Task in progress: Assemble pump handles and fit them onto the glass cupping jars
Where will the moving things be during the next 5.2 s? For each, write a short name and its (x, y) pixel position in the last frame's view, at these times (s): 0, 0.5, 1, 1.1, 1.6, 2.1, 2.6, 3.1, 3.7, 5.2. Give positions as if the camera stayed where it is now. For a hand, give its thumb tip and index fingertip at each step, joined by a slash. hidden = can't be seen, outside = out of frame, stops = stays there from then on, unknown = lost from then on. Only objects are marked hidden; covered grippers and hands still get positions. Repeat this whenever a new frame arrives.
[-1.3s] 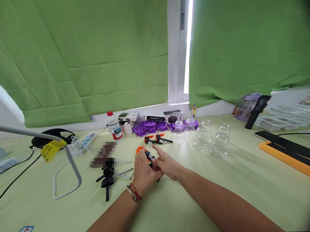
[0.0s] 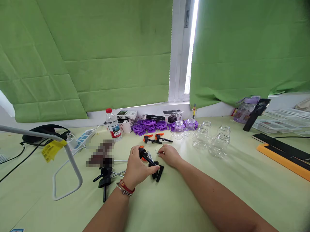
black pump handle with orange lever: (147, 157) (148, 158) (148, 159) (147, 159) (147, 161) (147, 163) (147, 163) (145, 162) (151, 168) (148, 163)
left hand: (157, 165)/(144, 148) (159, 168)/(146, 149) (159, 170)/(146, 150) (158, 170)/(146, 151) (158, 172)/(149, 156) (159, 177)/(152, 156) (158, 179)/(152, 157) (156, 177)/(150, 156) (159, 191)/(155, 162) (157, 175)/(152, 159)
right hand: (160, 155)/(158, 154) (160, 154)/(158, 155) (161, 153)/(160, 155) (160, 152)/(159, 154) (156, 163)/(152, 165) (154, 164)/(152, 167) (154, 164)/(152, 167) (155, 166)/(149, 166) (159, 175)/(156, 175) (155, 168)/(154, 166)

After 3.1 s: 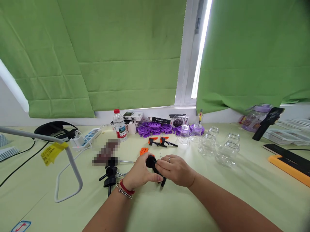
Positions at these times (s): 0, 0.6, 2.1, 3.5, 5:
black pump handle with orange lever: (153, 164) (158, 170) (155, 165) (156, 161) (142, 142)
left hand: (163, 180)/(156, 159) (166, 195)/(162, 165) (164, 179)/(158, 161) (167, 180)/(153, 147) (139, 152)/(137, 148)
right hand: (162, 169)/(156, 169) (166, 179)/(162, 179) (162, 171)/(160, 169) (159, 169)/(162, 178) (148, 143)/(148, 144)

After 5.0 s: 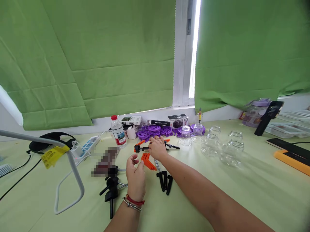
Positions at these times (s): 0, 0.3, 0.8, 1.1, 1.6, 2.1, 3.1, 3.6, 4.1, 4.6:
black pump head with metal rod: (113, 171) (113, 171) (113, 171) (113, 171) (118, 164) (123, 158) (148, 159) (152, 161) (157, 165) (160, 167)
orange lever: (150, 162) (150, 162) (150, 162) (150, 162) (150, 162) (150, 162) (179, 151) (178, 152) (171, 162) (166, 168)
left hand: (141, 160)/(137, 155) (143, 160)/(140, 155) (168, 183)/(173, 171) (159, 176)/(161, 165) (134, 150)/(126, 150) (129, 150)/(126, 154) (152, 157)/(151, 155) (157, 159)/(155, 156) (164, 167)/(160, 159) (165, 172)/(163, 161)
right hand: (149, 148)/(149, 149) (148, 151)/(148, 151) (133, 174)/(135, 172) unknown

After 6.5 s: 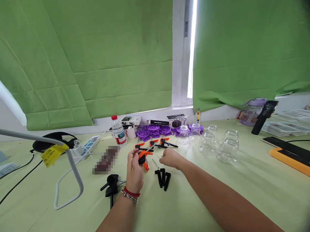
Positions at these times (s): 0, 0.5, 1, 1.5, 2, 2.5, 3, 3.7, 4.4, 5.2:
black pump head with metal rod: (150, 162) (158, 166) (163, 171) (162, 171) (156, 164) (160, 169) (157, 165) (153, 164) (154, 167) (152, 163)
orange lever: (154, 157) (163, 162) (168, 165) (161, 166) (152, 162) (156, 169) (155, 161) (150, 153) (154, 155) (156, 157)
black plastic grip tube: (167, 182) (167, 182) (167, 182) (167, 182) (167, 182) (167, 182) (167, 182) (175, 170) (170, 170) (162, 175)
thin metal spring: (159, 157) (166, 152) (163, 157) hidden hidden hidden hidden hidden hidden hidden
right hand: (162, 163)/(164, 163) (169, 149)/(166, 150) (164, 155)/(165, 155) (161, 161)/(158, 166) (161, 165)/(151, 160) (162, 166)/(156, 168) (162, 164)/(153, 155) (178, 175)/(175, 173) (171, 173)/(167, 174) (161, 178)/(161, 176)

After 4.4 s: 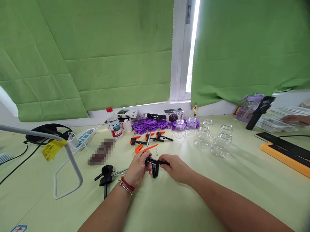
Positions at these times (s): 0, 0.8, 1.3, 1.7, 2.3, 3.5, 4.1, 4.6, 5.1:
black pump head with metal rod: (148, 159) (146, 156) (144, 152) (143, 152) (149, 150) (155, 154) (157, 159) (156, 160) (158, 162)
orange lever: (148, 148) (150, 149) (148, 150) (141, 152) (147, 158) hidden hidden hidden hidden
black plastic grip tube: (163, 162) (155, 166) (159, 163) (158, 159) (159, 156) (161, 165) (162, 170) (160, 171) (162, 174)
left hand: (151, 150)/(152, 155) (143, 149)/(146, 146) (145, 152)/(146, 146) (147, 153)/(142, 144) (163, 165)/(148, 143) (162, 172)/(156, 148) (163, 175)/(158, 147) (162, 175)/(156, 145) (166, 180)/(159, 146)
right hand: (164, 165)/(160, 166) (154, 170)/(154, 168) (155, 166)/(154, 166) (157, 162)/(158, 170) (157, 160)/(162, 167) (153, 162)/(159, 166) (151, 164)/(159, 169) (152, 165)/(158, 169) (151, 168)/(155, 171)

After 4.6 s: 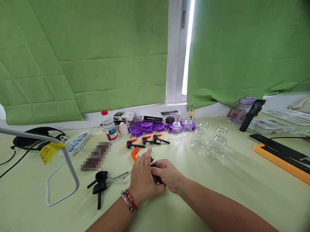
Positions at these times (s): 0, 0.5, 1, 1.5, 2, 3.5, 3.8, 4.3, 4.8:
black pump head with metal rod: (153, 164) (154, 167) (150, 162) (142, 159) (142, 161) (145, 165) stops
black plastic grip tube: (156, 176) (158, 180) (154, 175) (147, 170) (147, 169) (148, 174) stops
left hand: (159, 180)/(152, 148) (163, 185)/(155, 150) (160, 179)/(150, 148) (154, 173)/(142, 146) (155, 173)/(144, 148) (156, 182)/(150, 153) stops
right hand: (148, 170)/(154, 174) (147, 174)/(151, 176) (147, 169)/(151, 176) (158, 159)/(154, 157) (155, 159)/(154, 160) (153, 169)/(151, 173) (153, 169)/(153, 173) (152, 168)/(152, 173) (150, 170)/(150, 169)

